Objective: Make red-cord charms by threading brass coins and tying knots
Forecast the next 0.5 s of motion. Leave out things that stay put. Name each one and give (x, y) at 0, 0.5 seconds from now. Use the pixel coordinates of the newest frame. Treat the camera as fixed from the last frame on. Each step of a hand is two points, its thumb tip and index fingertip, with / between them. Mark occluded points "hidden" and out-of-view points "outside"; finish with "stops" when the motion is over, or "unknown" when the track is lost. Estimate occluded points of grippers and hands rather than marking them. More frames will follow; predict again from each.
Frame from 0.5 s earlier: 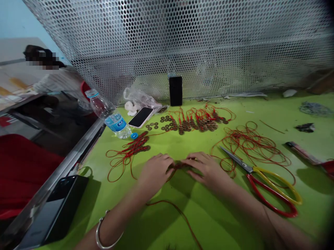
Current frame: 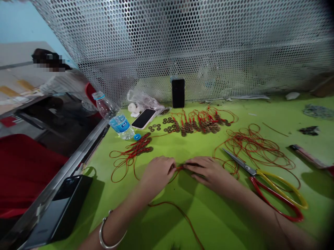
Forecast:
left hand: (173, 168)/(174, 170) (182, 171)/(184, 165)
right hand: (194, 174)/(184, 168) (192, 167)/(187, 162)

